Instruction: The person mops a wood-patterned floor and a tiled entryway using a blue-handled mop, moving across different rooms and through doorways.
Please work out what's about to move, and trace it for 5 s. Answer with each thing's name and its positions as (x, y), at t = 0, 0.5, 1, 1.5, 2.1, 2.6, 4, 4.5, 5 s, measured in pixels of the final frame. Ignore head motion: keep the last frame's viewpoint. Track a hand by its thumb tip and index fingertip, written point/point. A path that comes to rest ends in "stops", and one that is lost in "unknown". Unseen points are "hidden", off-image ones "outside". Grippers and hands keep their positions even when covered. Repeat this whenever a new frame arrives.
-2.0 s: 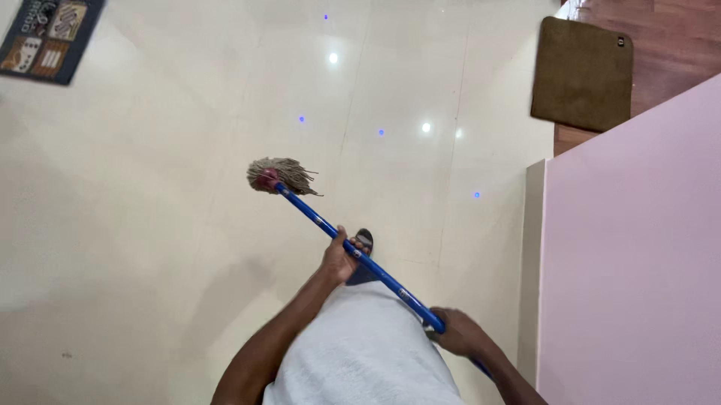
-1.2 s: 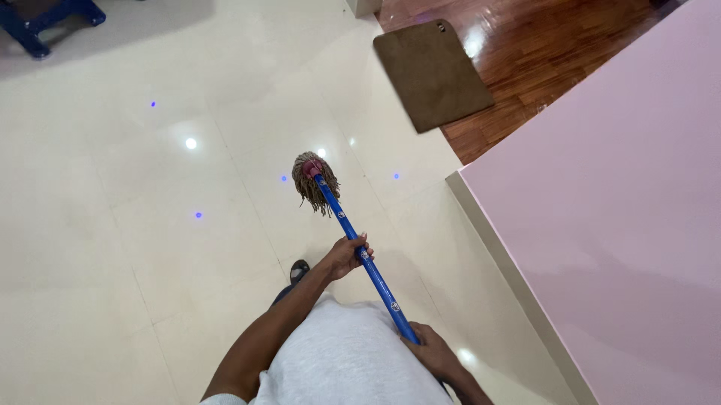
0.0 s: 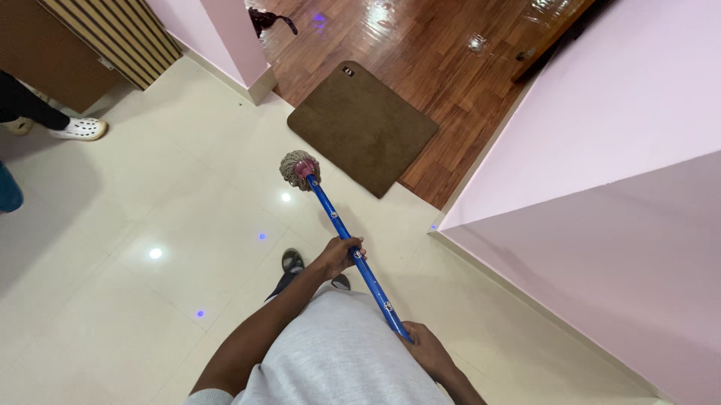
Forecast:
blue-handled string mop: (358, 260) (392, 176) (402, 77) (421, 9) outside outside outside outside outside
left hand: (361, 240)/(358, 242) (397, 167)/(395, 171) (409, 78)/(406, 83) (428, 8)/(425, 12) outside outside outside outside outside
right hand: (392, 335)/(395, 339) (399, 234)/(399, 247) (406, 112)/(403, 128) (440, 41)/(438, 58) (476, 5)/(471, 16) outside outside outside outside

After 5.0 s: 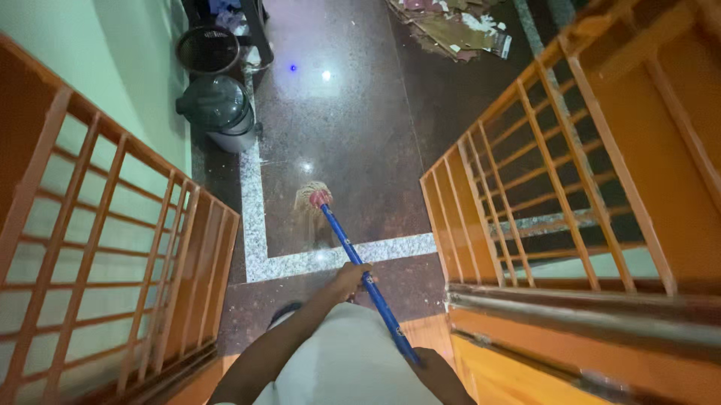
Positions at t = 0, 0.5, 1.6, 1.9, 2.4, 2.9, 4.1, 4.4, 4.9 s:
blue-handled string mop: (368, 281) (365, 154) outside outside outside outside outside outside outside
left hand: (369, 266)/(369, 273) (370, 140)/(368, 147) outside outside outside outside outside outside outside
right hand: (406, 358)/(406, 357) (391, 209)/(391, 212) outside outside outside outside outside outside outside

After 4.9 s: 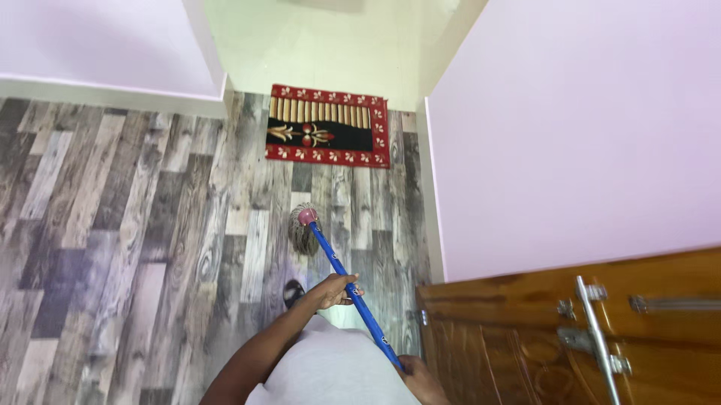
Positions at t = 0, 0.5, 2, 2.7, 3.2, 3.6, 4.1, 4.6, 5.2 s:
blue-handled string mop: (354, 294) (330, 177) outside outside outside outside outside outside outside
left hand: (357, 275)/(357, 282) (334, 169)/(335, 174) outside outside outside outside outside outside outside
right hand: (389, 365)/(390, 368) (354, 219)/(360, 230) outside outside outside outside outside outside outside

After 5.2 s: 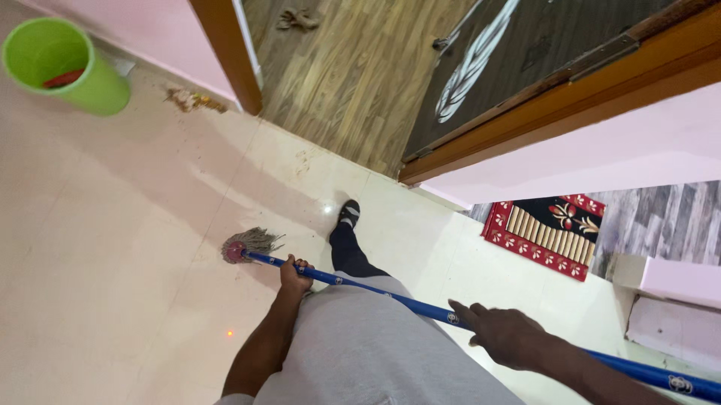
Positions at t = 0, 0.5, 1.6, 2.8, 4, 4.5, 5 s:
blue-handled string mop: (358, 286) (418, 190) (420, 132) (381, 170) (360, 131) (430, 170) (438, 194)
left hand: (289, 249)/(294, 255) (335, 159)/(336, 164) (397, 150)/(409, 116) (366, 189)/(363, 183) (327, 133)/(331, 127) (397, 179)/(400, 176) (418, 221)/(414, 212)
right hand: (472, 344)/(453, 303) (647, 242)/(675, 232) (448, 113)/(441, 117) (442, 228)/(430, 212) (402, 140)/(399, 131) (508, 202)/(502, 198) (520, 228)/(518, 228)

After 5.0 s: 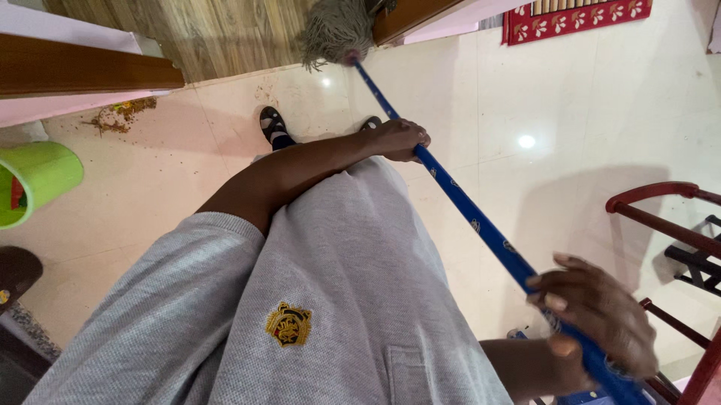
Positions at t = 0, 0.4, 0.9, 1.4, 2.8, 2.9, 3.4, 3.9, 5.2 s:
blue-handled string mop: (435, 169) (358, 141) (278, 125) (345, 131) (399, 152) (381, 131) (214, 27) outside outside
left hand: (426, 160)/(417, 149) (359, 139)/(349, 127) (280, 115)/(273, 113) (309, 121)/(302, 109) (352, 133)/(352, 126) (332, 119)/(331, 109) (222, 51)/(207, 30) (226, 30)/(224, 25) (296, 24)/(306, 13)
right hand: (553, 331)/(550, 296) (488, 267)/(472, 224) (360, 198)/(334, 173) (500, 230)/(456, 200) (555, 318)/(535, 277) (550, 275)/(526, 235) (324, 23)/(299, 6) outside (344, 195)/(337, 164)

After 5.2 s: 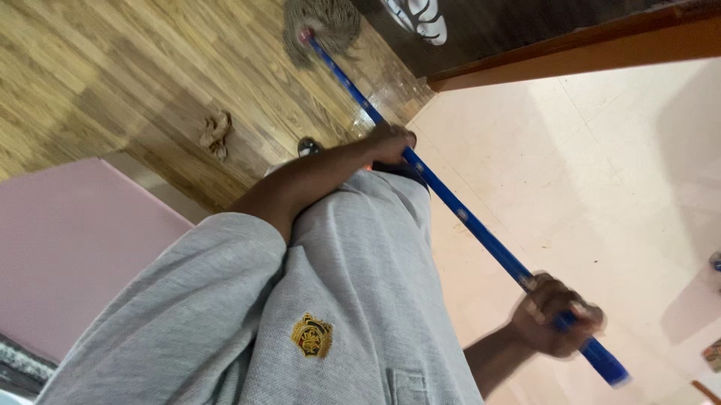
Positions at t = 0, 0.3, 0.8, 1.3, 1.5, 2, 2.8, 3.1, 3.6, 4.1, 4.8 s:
blue-handled string mop: (421, 169) (351, 108) (336, 32) (466, 66) (433, 66) (307, 152) (263, 165) (342, 126) (329, 106) (180, 116) outside
left hand: (407, 164)/(407, 150) (340, 96)/(337, 80) (347, 54)/(331, 6) (460, 86)/(450, 70) (428, 88)/(415, 84) (309, 155)/(307, 159) (296, 153)/(294, 139) (368, 127)/(365, 116) (343, 105)/(345, 89) (211, 128)/(202, 122) outside
right hand: (591, 331)/(571, 309) (451, 213)/(438, 204) (486, 99)/(477, 95) outside outside (416, 18)/(410, 44) (392, 140)/(394, 128) (575, 192)/(549, 172) (573, 177)/(538, 155) (184, 14)/(148, 3) unknown

